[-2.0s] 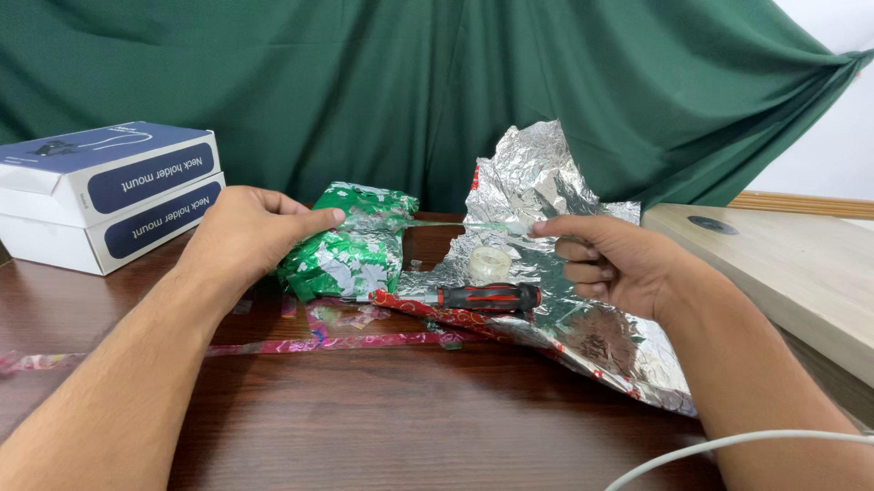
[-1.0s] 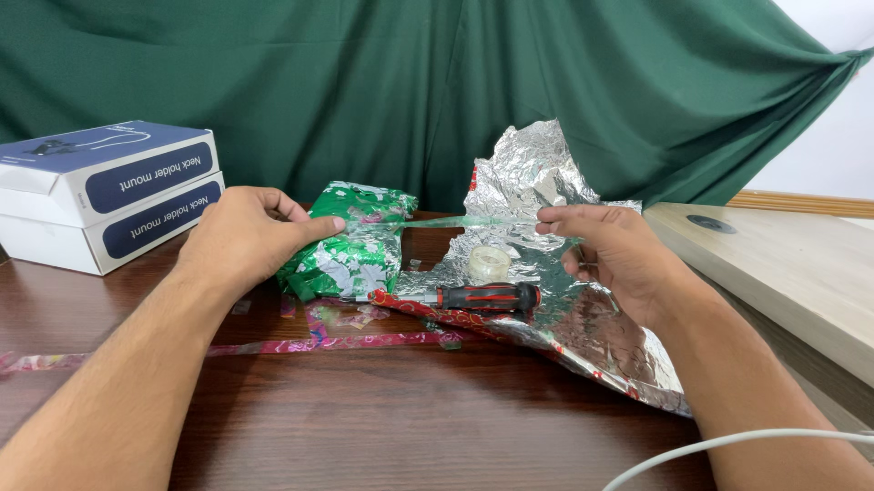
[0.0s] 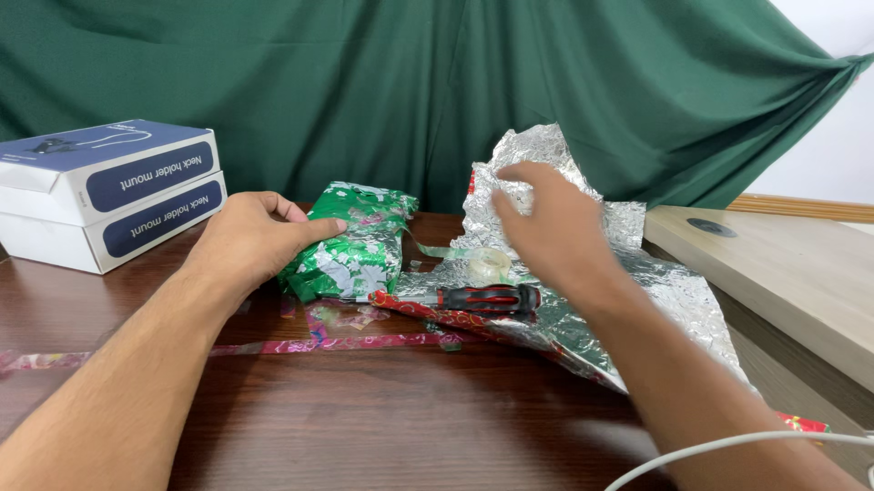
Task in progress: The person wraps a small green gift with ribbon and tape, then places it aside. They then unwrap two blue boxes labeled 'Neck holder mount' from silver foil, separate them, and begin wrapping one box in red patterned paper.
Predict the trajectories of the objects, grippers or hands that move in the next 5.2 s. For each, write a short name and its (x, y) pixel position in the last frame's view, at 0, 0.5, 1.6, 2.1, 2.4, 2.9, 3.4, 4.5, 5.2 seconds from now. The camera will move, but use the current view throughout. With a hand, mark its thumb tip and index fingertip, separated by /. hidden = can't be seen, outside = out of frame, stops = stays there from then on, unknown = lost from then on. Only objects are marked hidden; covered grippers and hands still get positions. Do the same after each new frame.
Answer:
green patterned wrapped gift: (354, 243) (350, 244) (349, 244) (351, 242) (350, 243) (350, 244) (351, 247) (361, 224) (366, 220)
translucent green tape strip: (432, 250) (405, 226) (420, 210) (408, 225) (413, 238) (409, 233) (407, 245) hidden hidden
left hand: (341, 230)/(305, 239) (341, 231)/(310, 237) (338, 231)/(309, 238) (339, 229)/(311, 240) (337, 232)/(311, 242) (329, 229)/(303, 233) (342, 236)/(303, 239) (378, 258)/(351, 230) (367, 247)/(356, 208)
right hand: (494, 198)/(503, 174) (394, 207)/(392, 217) (414, 224)/(404, 210) (428, 228)/(420, 221) (433, 247)/(427, 243) (433, 242)/(424, 235) (433, 252)/(419, 249) (418, 256)/(404, 242) (406, 234)/(400, 221)

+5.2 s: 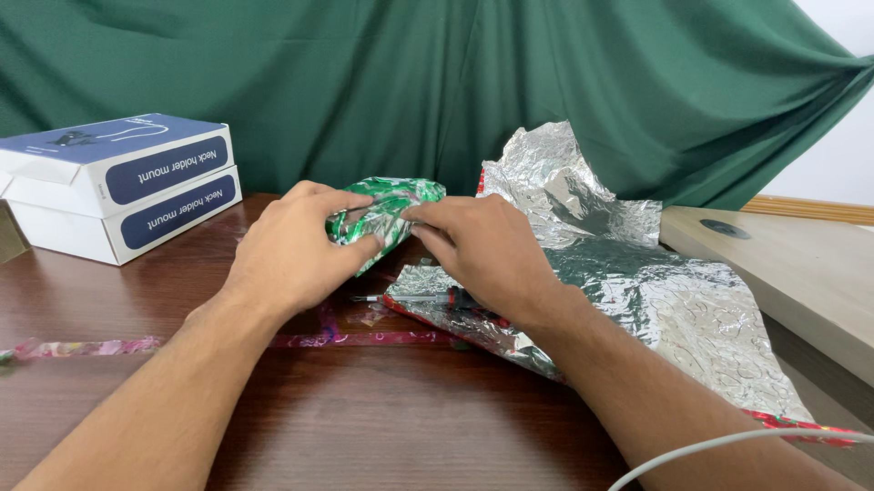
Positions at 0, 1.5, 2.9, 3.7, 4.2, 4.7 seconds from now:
green patterned wrapped gift: (374, 218) (358, 180) (355, 180) (343, 174) (358, 178) (367, 184)
translucent green tape strip: hidden (366, 208) (373, 206) (369, 200) (383, 212) (398, 196)
left hand: (375, 244)/(364, 206) (326, 164)/(326, 162) (302, 142)/(315, 155) (276, 136)/(288, 152) (277, 144)/(303, 158) (284, 155)/(321, 167)
right hand: (414, 232)/(408, 219) (393, 229)/(377, 202) (398, 218)/(391, 204) (386, 233)/(378, 213) (388, 234)/(383, 211) (407, 206)/(410, 203)

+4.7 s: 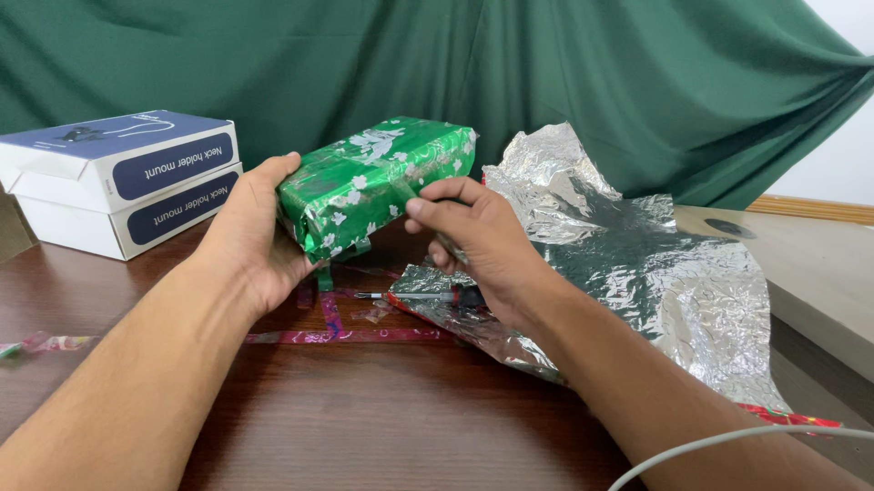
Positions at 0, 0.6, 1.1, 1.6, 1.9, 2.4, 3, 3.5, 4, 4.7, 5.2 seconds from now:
green patterned wrapped gift: (374, 181) (342, 170) (319, 162) (314, 152) (360, 157) (391, 157) (397, 156) (407, 163) (413, 170) (410, 176) (409, 176)
translucent green tape strip: (406, 194) (398, 194) (390, 189) (382, 196) (414, 207) (432, 213) (440, 215) (435, 200) (434, 220) (434, 213) (440, 211)
left hand: (292, 153)/(329, 165) (257, 162)/(295, 176) (244, 186)/(284, 184) (244, 165)/(279, 166) (275, 156)/(321, 167) (309, 159)/(331, 193) (392, 180)/(330, 157) (392, 180)/(355, 153) (399, 189)/(369, 156) (401, 196)/(360, 160) (401, 198)/(358, 156)
right hand: (415, 204)/(417, 201) (415, 226)/(417, 222) (420, 224)/(416, 218) (443, 207)/(419, 202) (459, 168)/(427, 157) (431, 162)/(427, 178) (441, 167)/(430, 190) (450, 201)/(440, 209) (445, 215)/(441, 217) (448, 220)/(438, 219) (452, 204)/(447, 211)

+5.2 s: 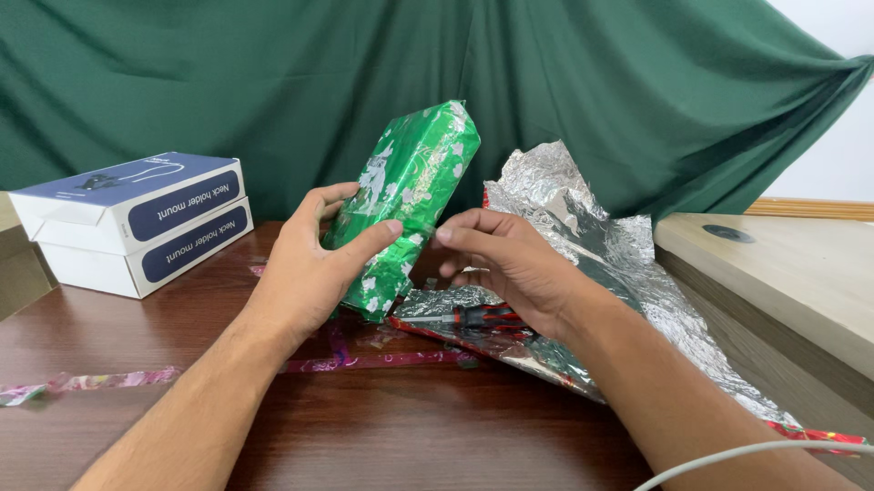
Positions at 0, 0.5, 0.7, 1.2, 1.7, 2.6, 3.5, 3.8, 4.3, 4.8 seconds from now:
green patterned wrapped gift: (403, 207) (403, 208) (403, 209) (392, 191) (381, 170) (307, 152) (319, 160) (308, 160) (311, 166) (316, 169)
translucent green tape strip: (434, 239) (425, 235) (430, 234) (422, 229) (432, 217) hidden (415, 218) (435, 211) (478, 175) (470, 218)
left hand: (396, 229)/(354, 191) (395, 226)/(357, 191) (396, 228)/(356, 191) (376, 204)/(351, 182) (335, 179)/(383, 192) (233, 160)/(329, 140) (237, 159)/(348, 157) (232, 153)/(333, 146) (242, 151)/(334, 146) (276, 162)/(326, 169)
right hand: (445, 232)/(441, 238) (432, 237)/(439, 224) (437, 233)/(439, 238) (442, 234)/(426, 232) (453, 223)/(444, 228) (452, 213)/(431, 196) (418, 248)/(413, 243) (449, 215)/(445, 209) (516, 173)/(517, 163) (532, 164)/(527, 163)

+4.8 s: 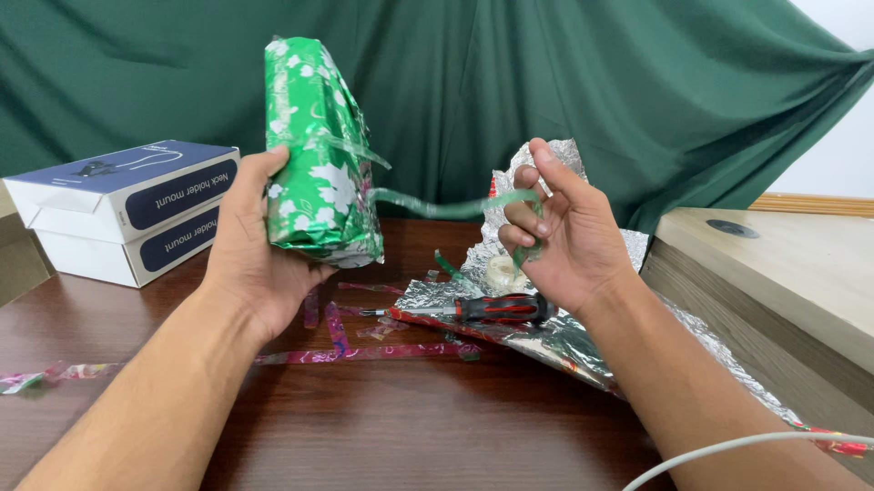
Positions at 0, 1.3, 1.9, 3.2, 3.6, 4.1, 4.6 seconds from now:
green patterned wrapped gift: (321, 153) (366, 145) (366, 153) (379, 164) (383, 164) (403, 160) (400, 166)
translucent green tape strip: (478, 206) (438, 263) (455, 268) (461, 326) (465, 326) (466, 337) (471, 338)
left hand: (280, 144)/(332, 153) (301, 151)/(369, 157) (334, 168)/(369, 172) (393, 201)/(338, 157) (402, 205)/(333, 148) (423, 231)/(345, 137) (415, 231)/(342, 140)
right hand: (543, 150)/(538, 149) (423, 232)/(409, 221) (438, 224)/(434, 241) (415, 240)/(390, 232) (419, 244)/(409, 237) (422, 253)/(427, 246) (410, 253)/(407, 257)

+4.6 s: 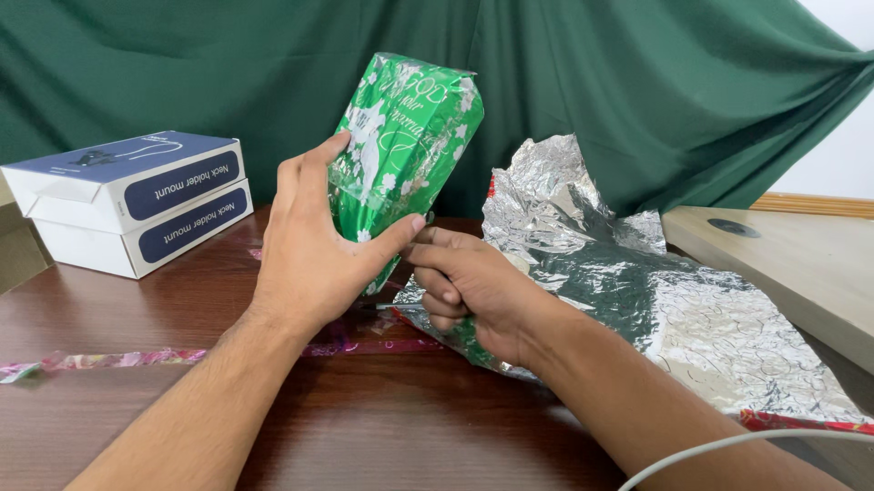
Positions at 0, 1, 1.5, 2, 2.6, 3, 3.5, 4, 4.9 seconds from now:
green patterned wrapped gift: (399, 164) (411, 156) (408, 155) (398, 161) (397, 165) (391, 174) (390, 174) (389, 175) (361, 178)
translucent green tape strip: (467, 337) (451, 329) (451, 331) (448, 334) (445, 339) (442, 345) (442, 346) (445, 330) (451, 295)
left hand: (413, 229)/(341, 137) (424, 237)/(368, 135) (421, 235)/(364, 136) (414, 236)/(359, 143) (407, 236)/(364, 150) (402, 242)/(365, 156) (403, 241)/(370, 155) (386, 247)/(371, 159) (367, 251)/(344, 164)
right hand: (407, 251)/(404, 255) (422, 244)/(428, 264) (420, 249)/(413, 259) (418, 249)/(413, 257) (416, 252)/(409, 262) (412, 262)/(411, 273) (412, 268)/(396, 260) (411, 272)/(385, 265) (349, 315)/(319, 319)

